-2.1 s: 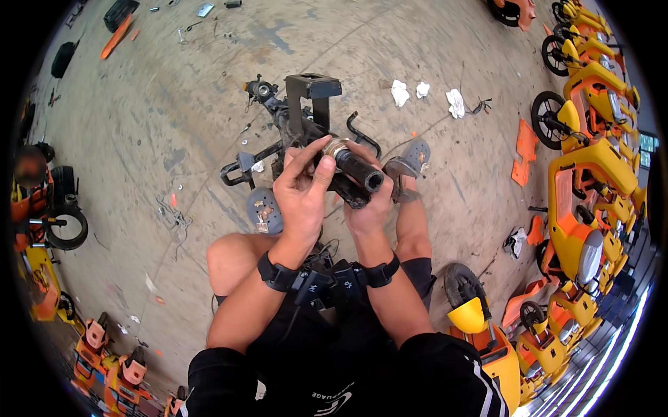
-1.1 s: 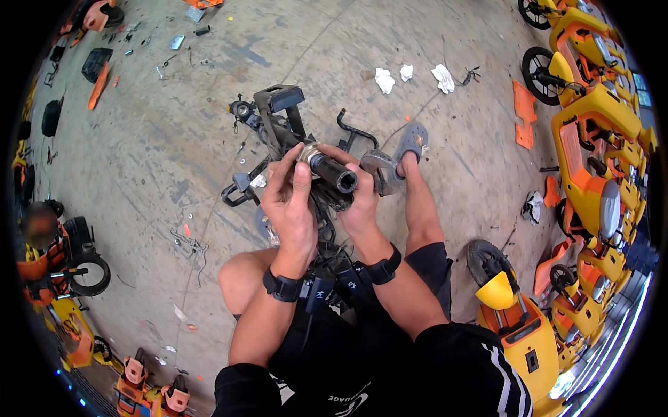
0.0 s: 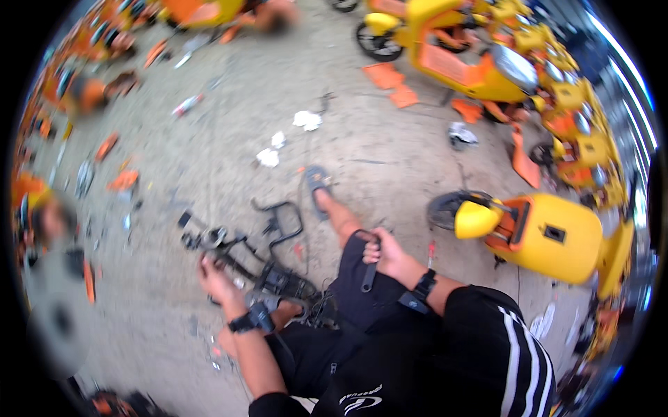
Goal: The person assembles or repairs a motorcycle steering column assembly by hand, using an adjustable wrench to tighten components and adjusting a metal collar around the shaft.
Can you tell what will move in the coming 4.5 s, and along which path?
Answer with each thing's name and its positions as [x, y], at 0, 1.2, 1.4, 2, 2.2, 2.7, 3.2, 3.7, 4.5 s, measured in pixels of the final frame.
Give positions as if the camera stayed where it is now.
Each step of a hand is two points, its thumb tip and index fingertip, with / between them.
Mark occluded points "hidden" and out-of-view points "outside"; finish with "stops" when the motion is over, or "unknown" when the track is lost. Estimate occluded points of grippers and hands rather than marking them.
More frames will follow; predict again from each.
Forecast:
adjustable wrench: [371, 267] [357, 264] [359, 263] [365, 263] [364, 262] [367, 260] [375, 263] [304, 230] [244, 212]
metal steering collar nut: [191, 241] [191, 241] [191, 241] [191, 241] [191, 241] [191, 241] [191, 241] [191, 241] [207, 241]
left hand: [204, 259]/[202, 253] [241, 274]/[246, 280] [243, 274]/[249, 279] [261, 276]/[268, 279] [262, 278]/[269, 281] [264, 276]/[271, 279] [256, 274]/[263, 275] [210, 251]/[199, 242] [219, 247]/[201, 236]
right hand: [371, 231]/[360, 235] [358, 234]/[356, 238] [361, 234]/[359, 239] [366, 231]/[358, 235] [365, 231]/[356, 235] [368, 231]/[359, 234] [374, 228]/[364, 231] [289, 224]/[283, 225] [233, 229]/[226, 231]

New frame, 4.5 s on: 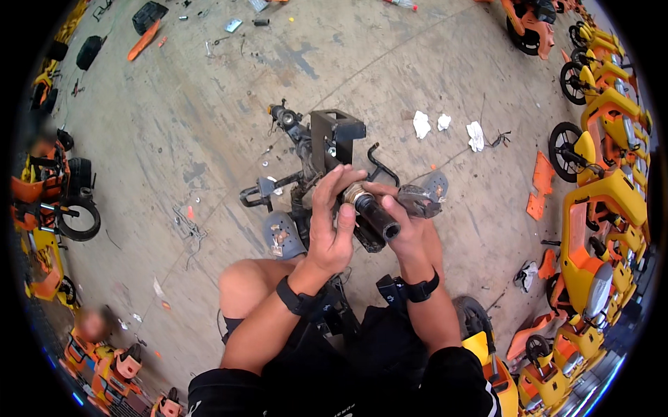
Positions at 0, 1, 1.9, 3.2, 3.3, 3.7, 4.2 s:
adjustable wrench: [414, 200] [412, 218] [402, 220] [411, 281] stops
metal steering collar nut: [354, 194] [354, 195] [350, 193] [330, 152] stops
left hand: [351, 206]/[342, 167] [344, 200]/[348, 167] [341, 196]/[340, 164] [307, 122]/[306, 104] [314, 131]/[317, 113] [309, 126]/[313, 111] [313, 131]/[317, 115]
right hand: [382, 199]/[367, 185] [383, 209]/[366, 192] [375, 209]/[355, 189] [442, 273]/[439, 274] stops

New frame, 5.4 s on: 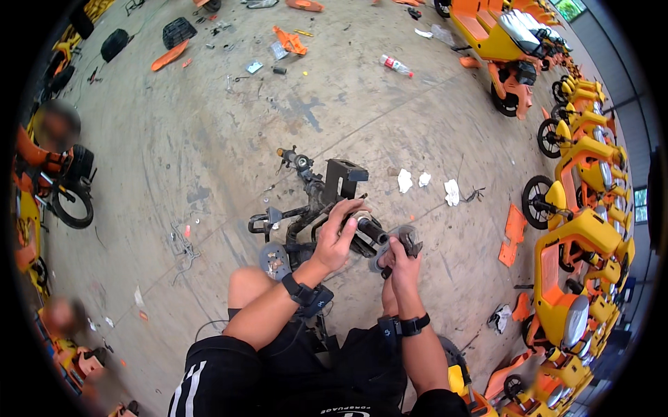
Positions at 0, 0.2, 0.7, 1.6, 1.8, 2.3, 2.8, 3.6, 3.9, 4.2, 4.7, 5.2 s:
adjustable wrench: [404, 243] [404, 229] [381, 226] [372, 216] [368, 219] [371, 223] [373, 225] [395, 236] [394, 238] [393, 239] [348, 276] [412, 291]
metal steering collar nut: [359, 218] [359, 219] [353, 213] [347, 211] [343, 213] [349, 213] [351, 217] [362, 214] stops
left hand: [354, 220]/[358, 203] [356, 221]/[359, 204] [346, 210]/[346, 193] [337, 207]/[345, 195] [334, 205]/[341, 194] [339, 208]/[345, 199] [343, 216]/[350, 202] [355, 214]/[357, 202] [351, 215]/[355, 206] [353, 211]/[354, 194] [317, 196]/[318, 189] [281, 207]/[285, 200]
right hand: [393, 239]/[386, 236] [386, 224]/[377, 223] [370, 216]/[361, 216] [361, 212]/[354, 214] [359, 212]/[350, 213] [359, 217]/[351, 211] [360, 219]/[346, 209] [376, 229]/[363, 214] [373, 229]/[360, 216] [376, 227]/[363, 214] [361, 257]/[352, 253] [421, 270]/[415, 266]

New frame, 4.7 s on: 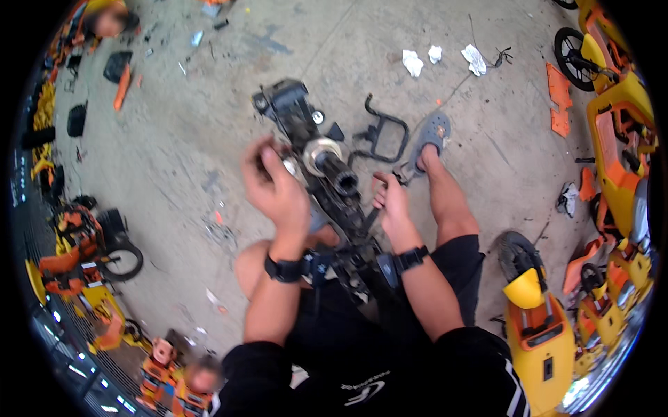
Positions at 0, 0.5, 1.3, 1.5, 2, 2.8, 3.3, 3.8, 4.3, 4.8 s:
adjustable wrench: [378, 203] [457, 206] hidden hidden hidden [505, 202] [418, 98] [378, 91] [367, 94] [356, 107]
left hand: [267, 149]/[266, 138] [231, 186]/[236, 174] [346, 360]/[349, 360] [343, 364]/[343, 360] [304, 358]/[302, 354] [268, 343]/[270, 339] [283, 349]/[284, 346] [288, 356]/[289, 355] [267, 359]/[268, 354] [255, 321]/[256, 314]
right hand: [386, 176]/[373, 175] [460, 175]/[451, 172] [517, 220]/[519, 227] [518, 196]/[519, 199] [500, 228]/[502, 232] [497, 204]/[497, 199] [420, 119]/[420, 92] [394, 95]/[381, 80] [378, 94]/[358, 87] [364, 107]/[341, 99]

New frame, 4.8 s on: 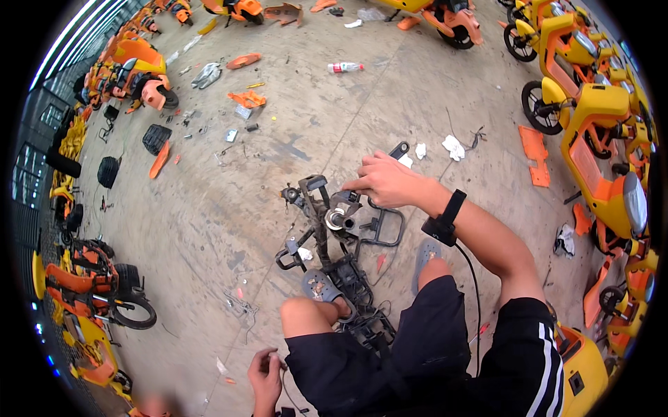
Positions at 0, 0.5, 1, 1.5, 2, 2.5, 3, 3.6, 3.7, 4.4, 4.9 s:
adjustable wrench: [357, 193] [349, 205] [347, 207] [354, 208] [357, 208] [349, 206] [351, 210] [351, 213] [353, 214] [348, 208] [354, 208]
left hand: [275, 356]/[276, 351] [366, 247]/[312, 202] [367, 238]/[324, 196] [364, 236]/[331, 198] [363, 235]/[333, 198] [364, 234]/[322, 197] [366, 233]/[323, 197] [366, 233]/[325, 199] [366, 234]/[324, 200] [366, 234]/[322, 197] [365, 229]/[326, 196]
right hand: [362, 192]/[348, 188] [368, 202]/[347, 195] [368, 198]/[343, 193] [379, 204]/[356, 192] [364, 227]/[345, 196] [358, 224]/[345, 195] [359, 223]/[345, 194] [359, 228]/[349, 200] [360, 231]/[351, 202] [361, 214]/[341, 196] [367, 222]/[347, 194]

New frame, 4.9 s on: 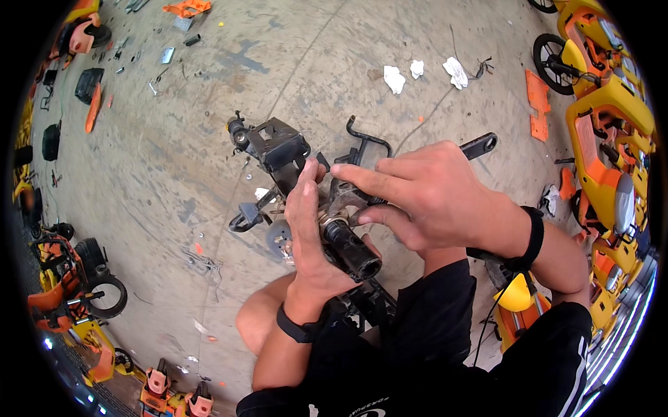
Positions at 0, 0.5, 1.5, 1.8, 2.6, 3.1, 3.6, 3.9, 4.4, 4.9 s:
adjustable wrench: [357, 197] [359, 208] [349, 212] [344, 219] [350, 218] [346, 223] [345, 224] [346, 215] [343, 219] [351, 223]
metal steering collar nut: [334, 222] [332, 223] [329, 222] [320, 225] stops
left hand: [373, 228]/[305, 181] [383, 241]/[313, 186] [383, 262]/[285, 192] [384, 259]/[275, 192] [388, 278]/[273, 199] [374, 256]/[279, 193] [389, 274]/[272, 190] [385, 291]/[271, 192] [391, 282]/[273, 195] [375, 256]/[276, 192]
right hand: [379, 220]/[345, 171] [374, 227]/[355, 175] [373, 237]/[343, 184] [385, 248]/[354, 190] [374, 244]/[357, 190] [364, 265]/[358, 196] [358, 258]/[350, 190] [371, 232]/[350, 186] [368, 243]/[344, 187] [367, 253]/[358, 193]

